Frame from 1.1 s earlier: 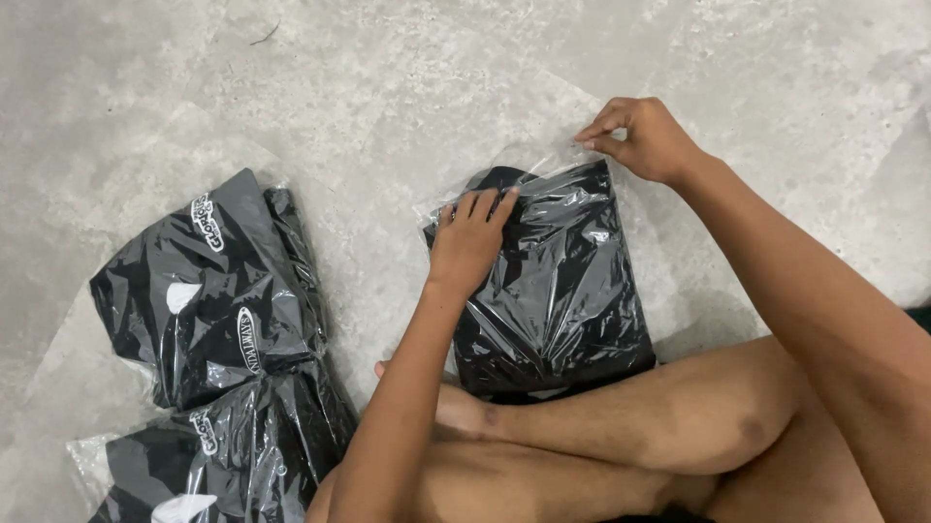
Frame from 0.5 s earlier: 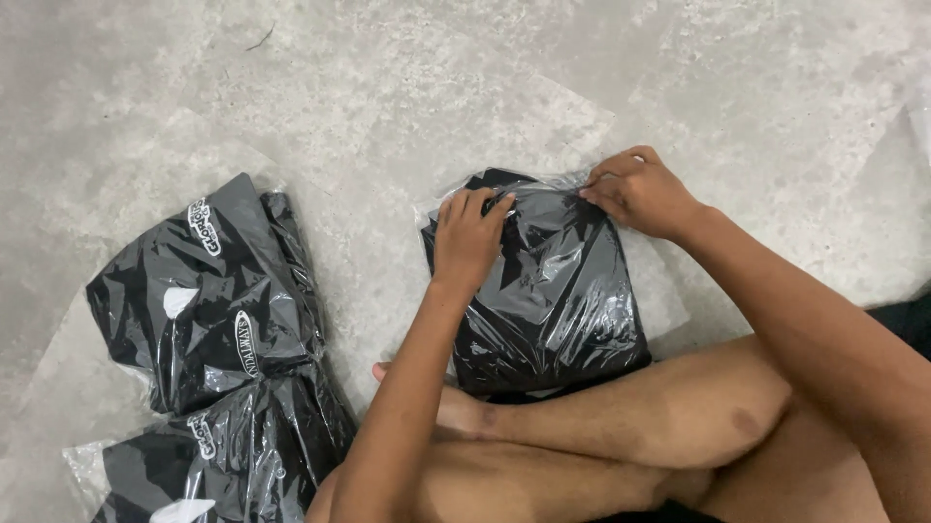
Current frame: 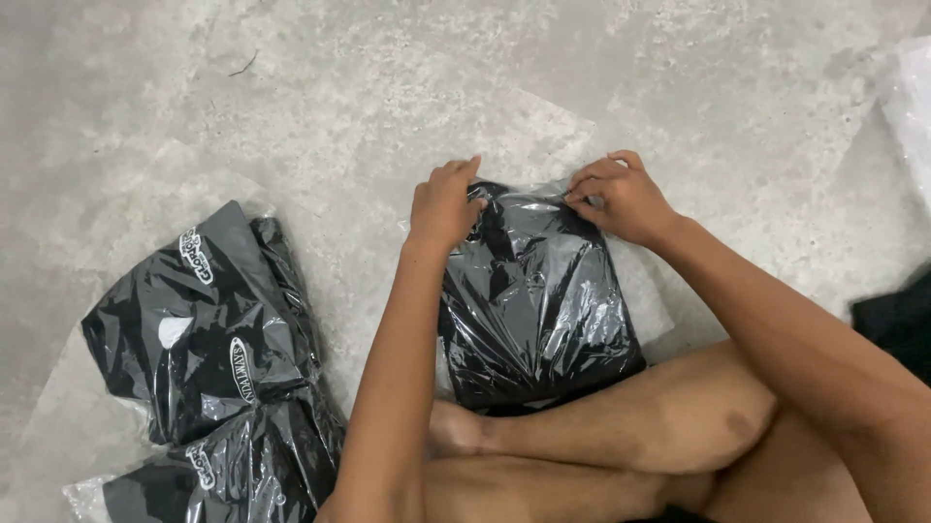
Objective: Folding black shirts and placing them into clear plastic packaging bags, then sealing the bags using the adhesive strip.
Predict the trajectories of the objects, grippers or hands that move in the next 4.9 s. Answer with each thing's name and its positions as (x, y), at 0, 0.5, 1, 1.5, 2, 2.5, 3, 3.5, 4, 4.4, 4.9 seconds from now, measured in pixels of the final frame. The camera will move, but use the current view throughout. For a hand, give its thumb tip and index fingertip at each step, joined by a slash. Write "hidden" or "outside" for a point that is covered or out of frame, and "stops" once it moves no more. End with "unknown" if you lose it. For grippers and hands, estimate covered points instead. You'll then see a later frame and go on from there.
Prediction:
folded black shirt in clear plastic bag: (532, 296) (534, 302) (529, 296) (527, 295) (528, 296) (527, 297) (525, 216) (503, 161) (516, 213) (503, 222) (507, 253)
left hand: (480, 205)/(477, 164) (477, 200)/(472, 205) (481, 211)/(479, 207) (463, 216)/(462, 208) (435, 220)/(424, 205) (439, 235)/(421, 222) (417, 188)/(410, 166) (438, 255)/(439, 260) (430, 289)/(399, 269) (408, 263)/(418, 264) (463, 289)/(418, 261)
right hand: (575, 207)/(576, 202) (580, 196)/(580, 196) (575, 207)/(576, 201) (560, 201)/(569, 178) (568, 204)/(569, 190) (571, 208)/(571, 197) (617, 118)/(624, 108) (601, 210)/(596, 222) (527, 373)/(521, 349) (575, 266)/(587, 221) (548, 257)/(557, 206)

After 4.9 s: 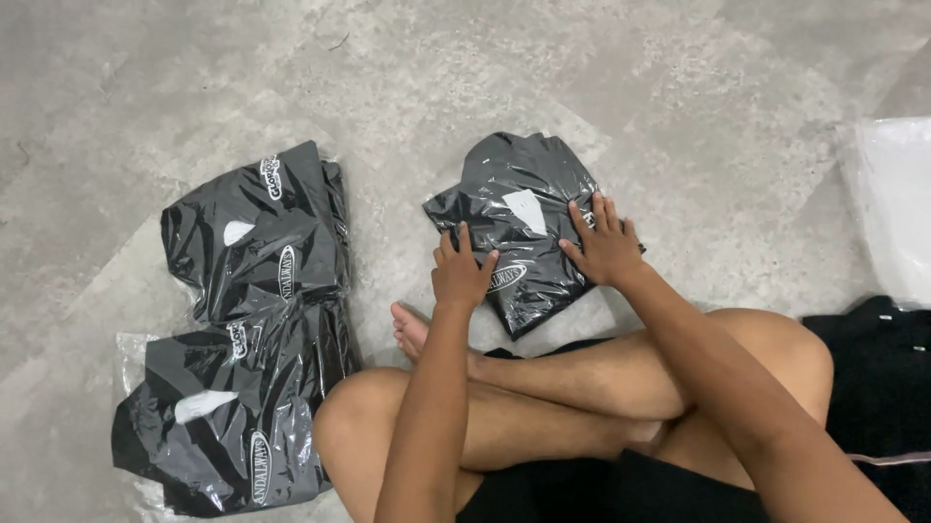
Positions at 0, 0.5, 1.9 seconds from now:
folded black shirt in clear plastic bag: (529, 232) (526, 239) (313, 190)
left hand: (491, 250)/(457, 228) (467, 240)/(435, 226) (255, 255)/(260, 243)
right hand: (561, 240)/(572, 207) (587, 210)/(607, 178) (387, 141)/(368, 101)

